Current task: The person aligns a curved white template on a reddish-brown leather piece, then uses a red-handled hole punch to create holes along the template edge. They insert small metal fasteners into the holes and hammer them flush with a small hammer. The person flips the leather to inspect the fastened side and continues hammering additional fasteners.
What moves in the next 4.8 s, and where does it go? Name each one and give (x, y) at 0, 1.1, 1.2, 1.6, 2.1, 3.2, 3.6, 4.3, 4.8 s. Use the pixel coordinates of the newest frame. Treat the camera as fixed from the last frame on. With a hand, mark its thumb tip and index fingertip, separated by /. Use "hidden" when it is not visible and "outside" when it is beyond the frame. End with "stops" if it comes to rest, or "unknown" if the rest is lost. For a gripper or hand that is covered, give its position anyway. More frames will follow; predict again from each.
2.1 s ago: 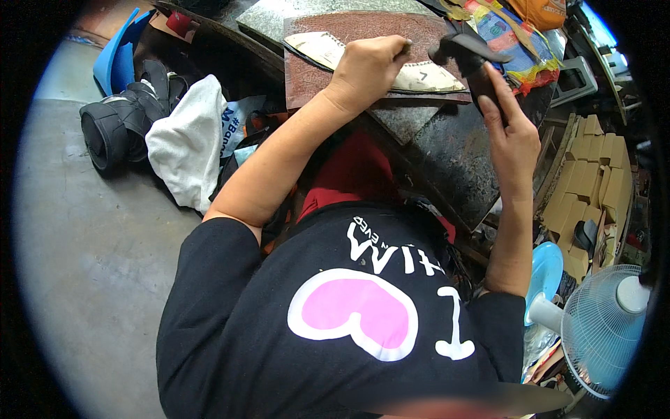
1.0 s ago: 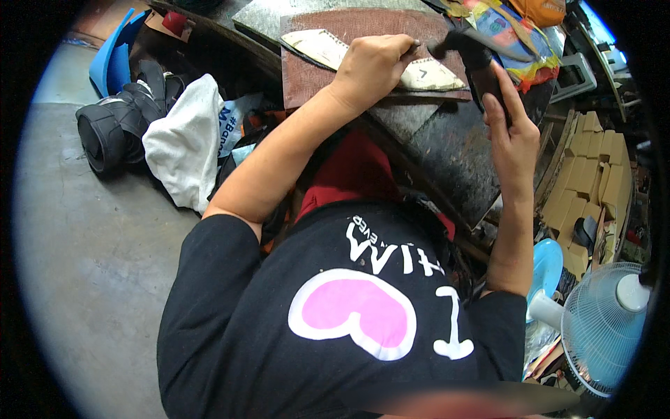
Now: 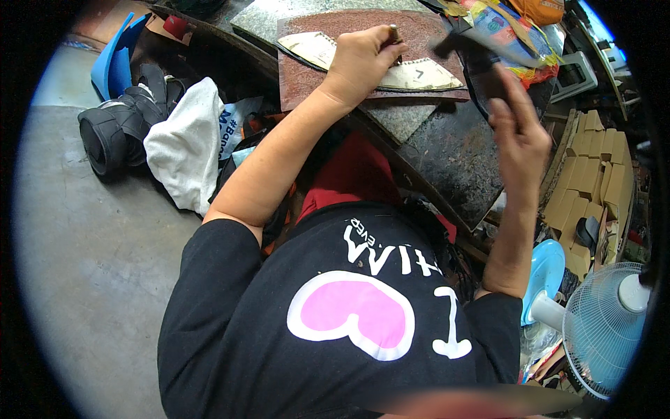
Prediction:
small hammer with dark handle: (482, 71) (457, 87) (475, 78) (475, 78) (457, 87) (464, 89) (523, 74) (464, 86) (531, 70)
slim metal hole punch: (396, 41) (391, 40) (399, 40) (415, 44) (393, 39) (397, 38) (415, 38) (397, 33) (425, 39)
left hand: (403, 47)/(397, 41) (401, 44)/(399, 41) (406, 49)/(403, 42) (418, 54)/(414, 44) (404, 39)/(401, 41) (405, 36)/(405, 40) (422, 49)/(415, 40) (406, 29)/(407, 35) (431, 52)/(423, 41)
right hand: (495, 99)/(502, 67) (467, 108)/(473, 77) (487, 104)/(499, 71) (481, 102)/(491, 72) (463, 112)/(470, 83) (469, 113)/(477, 85) (516, 107)/(528, 77) (471, 110)/(478, 82) (523, 103)/(538, 72)

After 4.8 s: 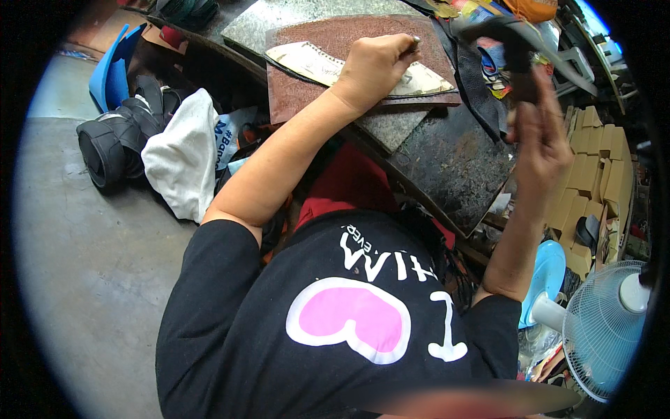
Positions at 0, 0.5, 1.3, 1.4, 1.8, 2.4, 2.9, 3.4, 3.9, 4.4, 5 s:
small hammer with dark handle: (522, 71) (457, 89) (587, 101) (485, 75) (462, 91) (468, 89) (479, 87) (462, 90) (479, 88) (470, 91) (536, 71)
slim metal hole punch: (414, 44) (403, 42) (426, 50) (430, 51) (396, 40) (409, 40) (419, 42) (401, 37) (402, 38) (414, 40) (433, 48)
left hand: (420, 57)/(412, 46) (410, 49)/(405, 45) (427, 61)/(423, 51) (429, 63)/(425, 52) (405, 38)/(405, 43) (417, 49)/(410, 41) (426, 53)/(419, 40) (409, 38)/(408, 41) (412, 38)/(410, 40) (420, 47)/(415, 38) (432, 57)/(428, 47)
right hand: (515, 106)/(530, 72) (466, 111)/(472, 81) (536, 115)/(555, 83) (511, 108)/(525, 76) (466, 114)/(474, 84) (481, 108)/(488, 78) (485, 106)/(496, 76) (470, 112)/(477, 83) (483, 109)/(489, 83) (481, 114)/(485, 87) (532, 101)/(547, 71)

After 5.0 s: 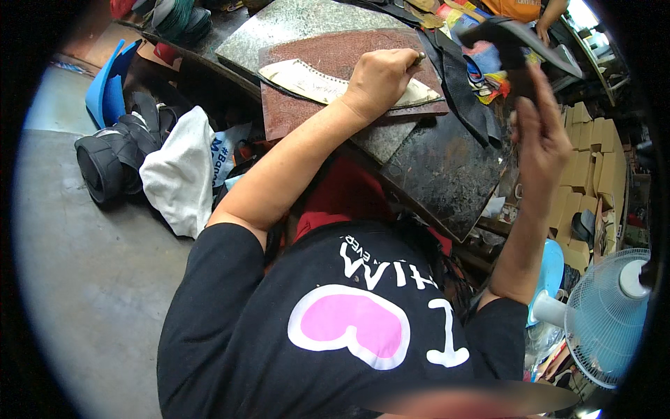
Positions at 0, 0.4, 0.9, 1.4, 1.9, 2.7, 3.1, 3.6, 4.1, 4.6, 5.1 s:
small hammer with dark handle: (518, 73) (461, 92) (447, 101) (481, 150) (454, 138) stops
slim metal hole punch: (419, 59) (403, 49) (384, 45) (283, 58) (258, 83) (248, 90) (239, 84) (233, 86) (246, 74) (243, 72) (233, 72)
curved black leather piece: hidden hidden hidden (343, 111) (343, 111) (343, 111) (343, 111) (343, 111) (328, 107) (330, 104) (314, 103)
left hand: (419, 68)/(414, 58) (412, 58)/(403, 54) (394, 40)/(391, 46) (288, 51)/(292, 50) (260, 77)/(260, 71) (250, 81)/(260, 88) (244, 81)/(253, 90) (257, 82)/(246, 84) (271, 83)/(254, 79) (270, 78)/(253, 74) (264, 77)/(242, 73)
right hand: (516, 103)/(529, 72) (468, 117)/(475, 87) (455, 123)/(460, 93) (488, 171)/(492, 148) (364, 123)/(358, 98) (348, 113)/(337, 83) (356, 92)/(349, 59) (421, 72)/(418, 48) (333, 113)/(324, 83) (334, 104)/(331, 74) (318, 104)/(323, 68)

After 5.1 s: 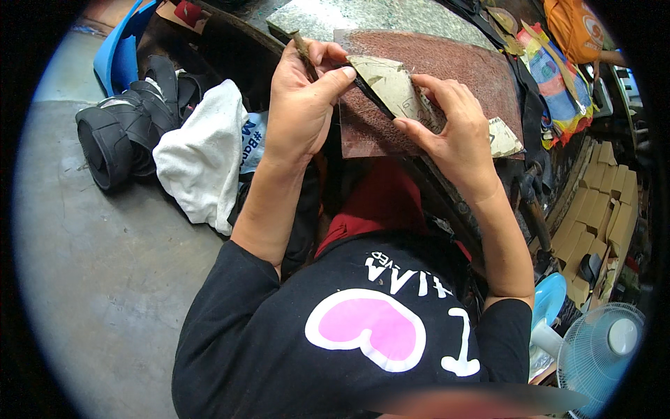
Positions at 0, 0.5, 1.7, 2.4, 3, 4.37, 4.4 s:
slim metal hole punch: (305, 56) (311, 61) (279, 50) (270, 43) (271, 29) outside outside
curved white template: (417, 107) (456, 79) (565, 144) (589, 199) (590, 215) (610, 239) (611, 243)
curved black leather piece: (393, 113) (421, 103) (410, 103) (410, 102) (404, 98) (342, 1) (347, 6)
left hand: (347, 72)/(317, 59) (352, 75)/(326, 62) (310, 57)/(291, 51) (303, 41)/(283, 38) (310, 36)/(284, 29) outside outside
right hand: (404, 120)/(418, 79) (463, 85)/(463, 60) (617, 178)/(598, 132) (639, 235)/(634, 180) (635, 256)/(637, 197) (632, 275)/(642, 211) (632, 277)/(644, 215)

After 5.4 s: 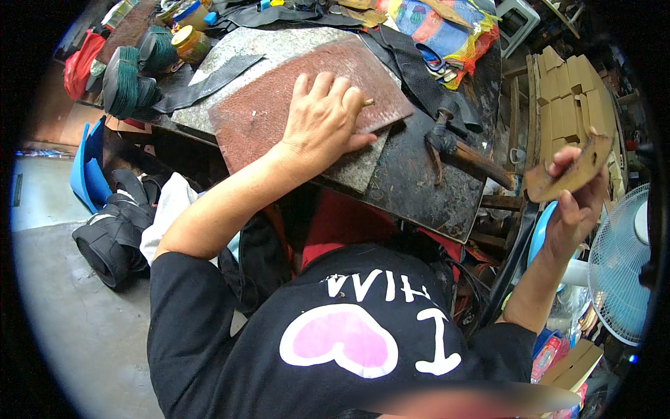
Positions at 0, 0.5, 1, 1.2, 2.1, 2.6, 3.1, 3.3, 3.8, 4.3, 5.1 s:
slim metal hole punch: (366, 103) (383, 45) (417, 50) (415, 71) (401, 185) (427, 169) (446, 215) (442, 221) (445, 218) (429, 206) (400, 215)
curved white template: (572, 176) (486, 160) (479, 155) (478, 148) (479, 81) (467, 105) (459, 113) (434, 131) (467, 132) (488, 122) (438, 175)
curved black leather piece: (417, 80) (417, 80) (426, 88) (426, 89) (414, 131) (415, 128) (425, 145) (418, 154) (445, 165) (451, 168) (418, 195)
reddish-brown rectangular board: (306, 107) (287, 82) (302, 99) stops
left hand: (369, 134)/(357, 96) (375, 63)/(368, 45) (410, 54)/(414, 48) (405, 68)/(414, 63) (382, 183)/(385, 175) (410, 170)/(411, 165) (433, 210)/(437, 204) (427, 219)/(429, 212) (425, 214)/(429, 207) (418, 206)/(418, 198) (392, 207)/(389, 205)
right hand: (559, 193)/(586, 136) (484, 184)/(494, 135) (475, 167)/(471, 128) (480, 157)/(472, 123) (487, 93)/(480, 60) (469, 129)/(469, 91) (462, 135)/(457, 96) (442, 149)/(433, 107) (468, 152)/(466, 109) (489, 137)/(494, 100) (434, 186)/(415, 149)

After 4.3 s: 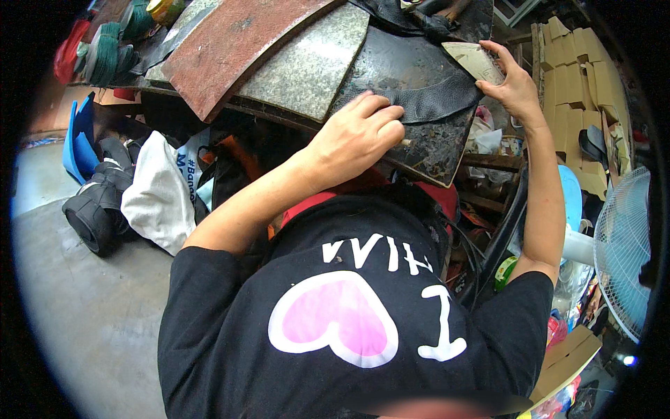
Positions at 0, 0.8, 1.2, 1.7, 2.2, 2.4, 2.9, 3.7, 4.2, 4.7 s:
slim metal hole punch: (404, 141) (366, 148) (376, 144) (375, 134) (373, 141) (366, 145) (377, 140) (351, 172) (356, 149) (358, 146)
curved white template: (477, 63) (414, 108) (416, 109) (409, 109) (411, 109) (418, 113) (429, 115) (408, 115) (403, 117) (400, 117)
curved black leather piece: (431, 103) (390, 129) (402, 132) (402, 132) (402, 132) (402, 132) (402, 132) (389, 139) (395, 142) (395, 142)
left hand: (391, 141)/(390, 131) (357, 140)/(352, 135) (364, 144)/(358, 136) (365, 133)/(355, 122) (365, 140)/(355, 134) (358, 140)/(348, 136) (363, 137)/(356, 133) (346, 151)/(331, 157) (349, 145)/(336, 140) (346, 147)/(341, 137)
right hand: (479, 79)/(483, 40) (411, 122)/(385, 77) (430, 125)/(411, 83) (432, 123)/(402, 88) (437, 127)/(410, 90) (445, 125)/(421, 93) (462, 134)/(440, 97) (437, 125)/(410, 94) (433, 127)/(404, 97) (429, 129)/(400, 97)

